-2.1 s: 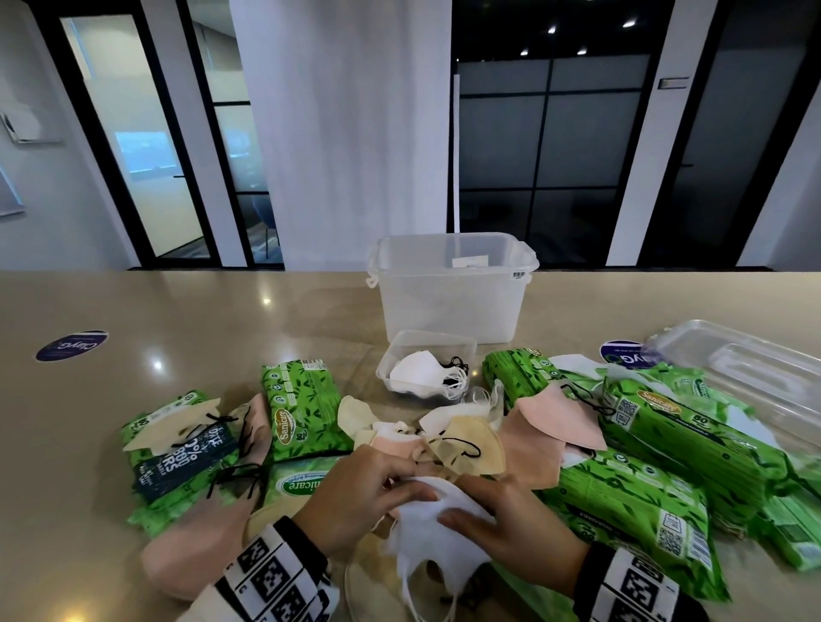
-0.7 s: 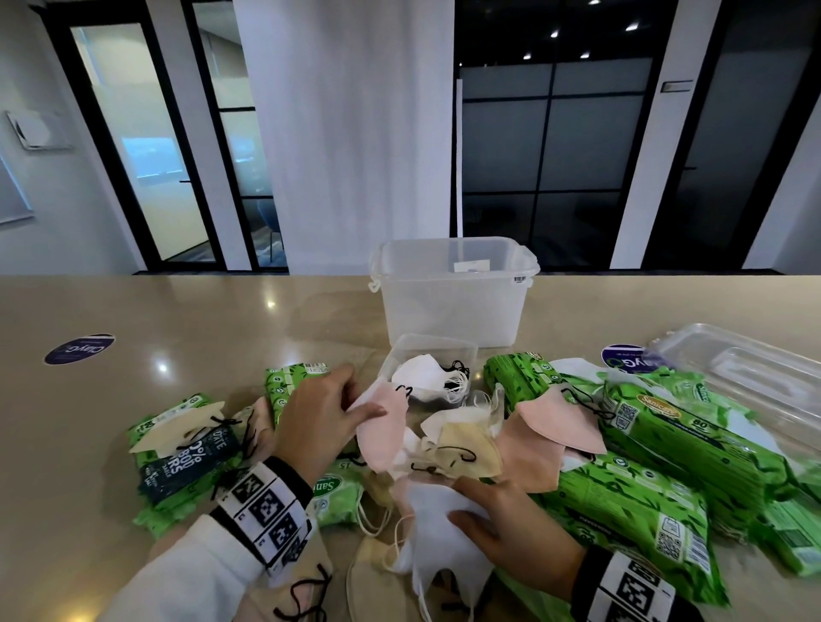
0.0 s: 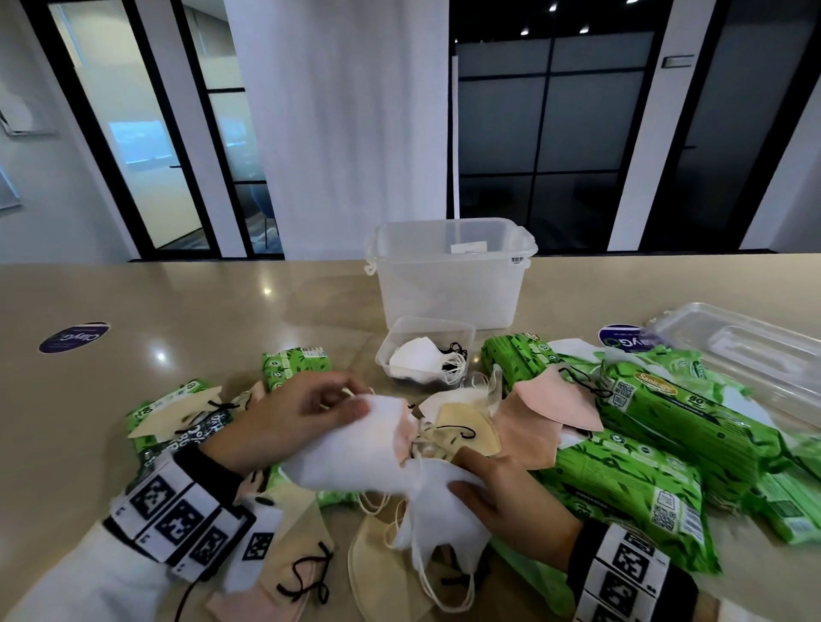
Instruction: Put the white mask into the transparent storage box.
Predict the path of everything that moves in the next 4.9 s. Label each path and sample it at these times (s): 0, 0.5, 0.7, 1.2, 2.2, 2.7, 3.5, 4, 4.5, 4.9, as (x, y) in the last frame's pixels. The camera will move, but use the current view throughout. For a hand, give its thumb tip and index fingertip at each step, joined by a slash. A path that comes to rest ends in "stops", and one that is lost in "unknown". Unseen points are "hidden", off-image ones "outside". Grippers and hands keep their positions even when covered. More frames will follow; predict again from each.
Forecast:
stack of white masks: (444, 516) (438, 537) (440, 530) (446, 518) (489, 534) (479, 551) (472, 533) stops
white mask: (353, 451) (430, 521) (434, 520) (443, 510) hidden hidden hidden hidden hidden hidden
pink mask: (405, 433) (405, 433) (405, 433) (405, 433) (405, 433) (405, 433) (405, 433) (375, 421) (346, 408) (320, 398)
beige mask with black loops: (462, 431) (462, 431) (462, 431) (462, 431) (462, 431) (462, 431) (412, 401) (339, 380) stops
left hand: (371, 403)/(373, 408) (460, 516)/(443, 500) (470, 497)/(449, 481) (479, 482)/(449, 471) (470, 518)/(466, 506) (479, 505)/(461, 498) (396, 397)/(393, 395) (425, 423)/(436, 413) (398, 449)/(390, 404) (409, 428)/(400, 408)
right hand: (447, 481)/(452, 482) (456, 464)/(462, 488) (457, 463)/(467, 487) (458, 447)/(469, 470) (496, 509)/(478, 484) (474, 513)/(473, 492) (476, 500)/(485, 496) (476, 499)/(479, 493) stops

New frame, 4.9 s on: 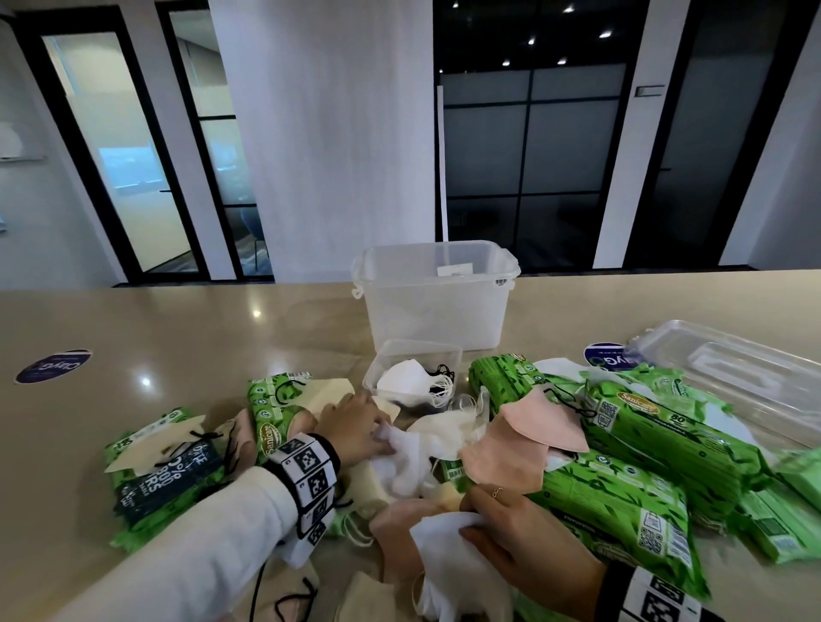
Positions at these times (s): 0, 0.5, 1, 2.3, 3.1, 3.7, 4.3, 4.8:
stack of white masks: (457, 562) (459, 564) (460, 570) (463, 579) (476, 584) (452, 539) (426, 323) (409, 373)
pink mask: (301, 425) (330, 443) stops
beige mask with black loops: (326, 396) (418, 446) (405, 446) stops
white mask: (403, 459) (393, 497) (393, 509) (421, 518) (463, 534) (449, 523) hidden hidden
left hand: (395, 452)/(386, 431) (353, 472)/(374, 480) (381, 508)/(370, 478) (450, 501)/(431, 516) (493, 553)/(499, 534) (460, 518)/(462, 496) (381, 470)/(371, 433) (371, 504)/(360, 479)
right hand: (462, 527)/(464, 517) (462, 528)/(464, 520) (463, 537)/(465, 529) (453, 538)/(461, 533) (454, 531)/(497, 517) (449, 551)/(449, 493) (438, 329)/(445, 326) (413, 352)/(426, 334)

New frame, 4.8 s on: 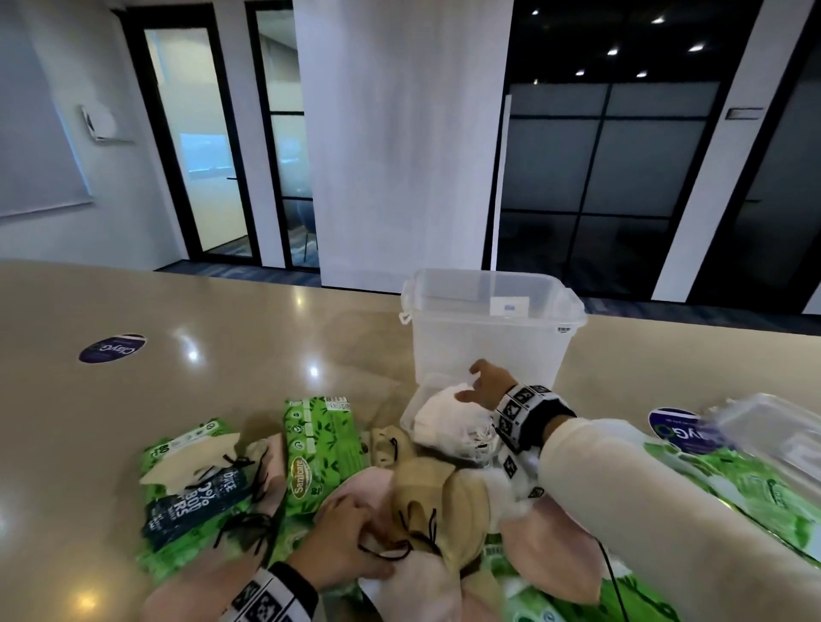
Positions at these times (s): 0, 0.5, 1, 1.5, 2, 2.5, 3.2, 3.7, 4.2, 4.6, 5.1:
pink mask: (364, 491) (364, 491) (364, 491) (364, 491) (364, 491) (339, 509) (371, 503) stops
beige mask with black loops: (439, 507) (439, 507) (439, 507) (439, 507) (451, 495) (405, 469) (419, 464) stops
white mask: (416, 587) (416, 587) (416, 587) (416, 587) (416, 587) (427, 592) (454, 573) (471, 527) (455, 511) (468, 534) (481, 551)
white mask: hidden hidden hidden hidden hidden hidden hidden (515, 552) (537, 535) (541, 523) (521, 555)
left hand: (396, 573)/(387, 543) (400, 582)/(390, 546) (431, 557)/(406, 506) (444, 577)/(440, 544) (465, 557)/(468, 563) (412, 577)/(414, 559) (447, 548)/(443, 543) (453, 490)/(450, 491) (430, 471)/(441, 473) (459, 491)/(460, 501) (489, 534)/(496, 536)
right hand: (457, 396)/(472, 375) (503, 526)/(494, 480) (552, 612)/(543, 560) (508, 593)/(508, 552) (509, 608)/(507, 561) (526, 594)/(545, 545) (534, 613)/(504, 597) (527, 560)/(539, 556) (562, 544)/(557, 544) (583, 536)/(578, 525) (543, 547)/(544, 556)

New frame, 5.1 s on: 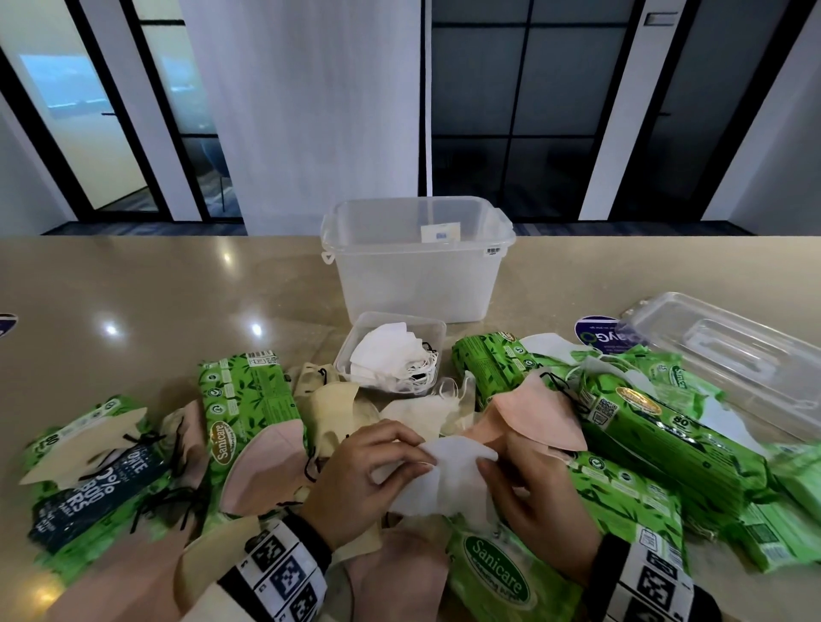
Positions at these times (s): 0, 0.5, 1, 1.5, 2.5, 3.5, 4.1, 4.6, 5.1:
white mask: (410, 485) (412, 502) (406, 487) (411, 491) (419, 493) (508, 466) (529, 449) (525, 487) (517, 464)
white mask: (459, 475) (450, 484) (434, 466) (440, 466) hidden hidden hidden hidden hidden
white mask: (421, 414) (421, 414) (421, 414) (421, 414) (421, 414) (429, 425) (434, 421) (437, 411) (418, 461)
left hand: (427, 462)/(434, 461) (437, 474)/(442, 476) (417, 443)/(407, 446) (413, 440)/(404, 444) (414, 439)/(407, 446) (401, 456)/(419, 398) (418, 455)/(420, 397) (397, 405)/(403, 406) (400, 433)/(386, 438)
right hand: (479, 463)/(481, 471) (463, 476)/(459, 492) (447, 519)/(433, 488) (443, 545)/(426, 467) (455, 495)/(462, 471) (510, 478)/(493, 438) (534, 458)/(517, 445) (540, 499)/(537, 493) (519, 465)/(505, 453)

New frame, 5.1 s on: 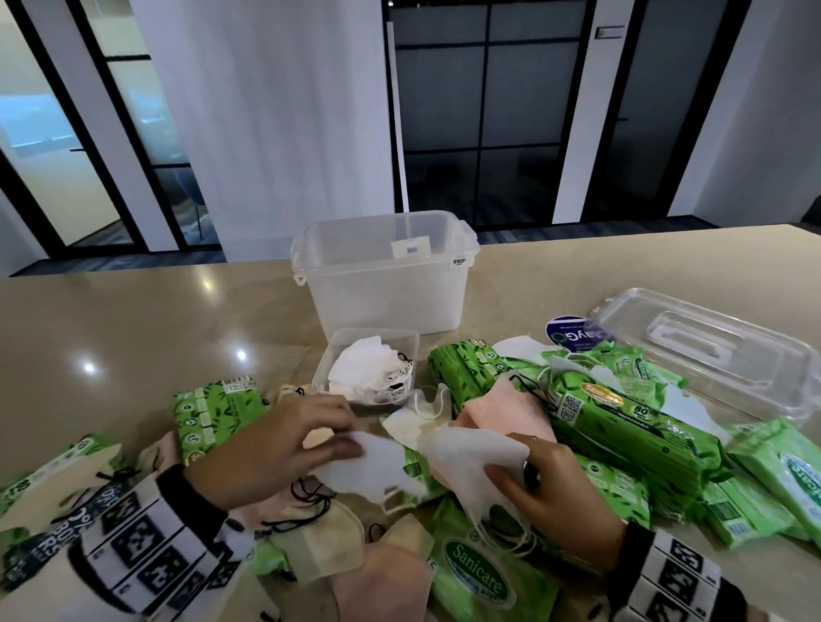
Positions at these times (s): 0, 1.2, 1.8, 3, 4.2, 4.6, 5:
white mask: (475, 464) hidden hidden hidden (498, 472) (509, 455) (496, 437)
white mask: (368, 468) (418, 482) (415, 489) (425, 463) hidden hidden hidden
white mask: (413, 423) (413, 423) (413, 423) hidden (427, 423) (401, 413) (412, 452)
left hand: (367, 445)/(356, 452) (411, 438)/(412, 423) (408, 458)/(385, 451) (383, 421)/(387, 398) (400, 429)/(412, 422) (392, 403)/(392, 406) (404, 414)/(401, 424)
right hand: (488, 466)/(475, 456) (435, 482)/(429, 476) (442, 476)/(447, 496) (449, 465)/(437, 445) (497, 470)/(514, 487) (517, 454)/(526, 482) (498, 432)/(495, 438)

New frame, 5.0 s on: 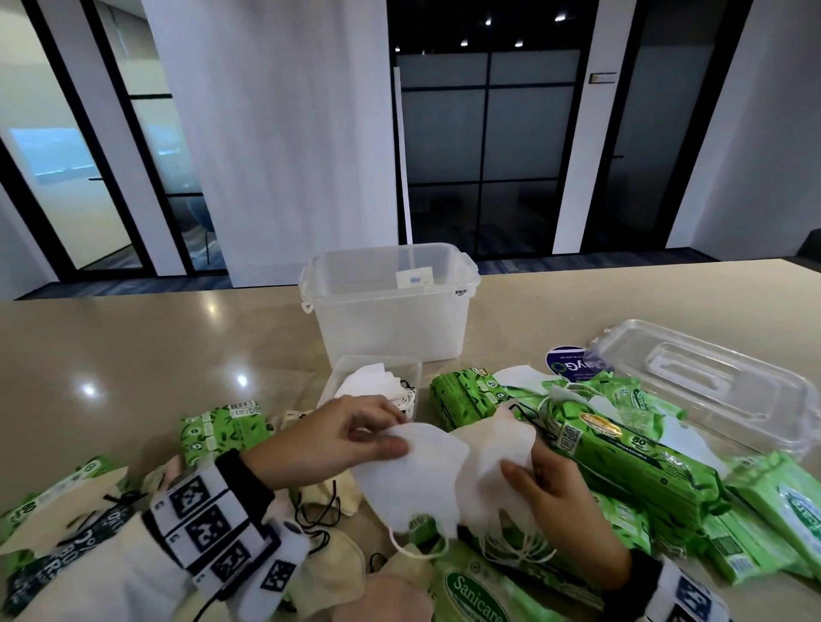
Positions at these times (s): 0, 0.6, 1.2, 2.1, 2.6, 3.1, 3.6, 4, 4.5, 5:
white mask: (413, 477) (458, 485) (540, 462) (533, 464) (519, 467) (512, 467) (513, 470) (499, 467) hidden hidden
white mask: hidden hidden hidden (377, 467) (380, 492) (395, 489) (391, 454) (387, 451) (457, 482) (454, 494)
left hand: (406, 439)/(402, 450) (449, 445)/(431, 441) (422, 470)/(420, 438) (360, 438)/(373, 424) (374, 459)/(363, 439) (392, 546)/(402, 465) (383, 458)/(382, 465) (388, 426)/(388, 438) (442, 447)/(432, 446) (447, 455)/(426, 453)
right hand: (497, 460)/(494, 466) (484, 458)/(465, 453) (545, 470)/(552, 466) (539, 474)/(545, 467) (527, 474)/(531, 467) (520, 476)/(524, 467) (522, 478)/(524, 466) (521, 456)/(508, 458) (491, 453)/(476, 451) (479, 450)/(455, 468)

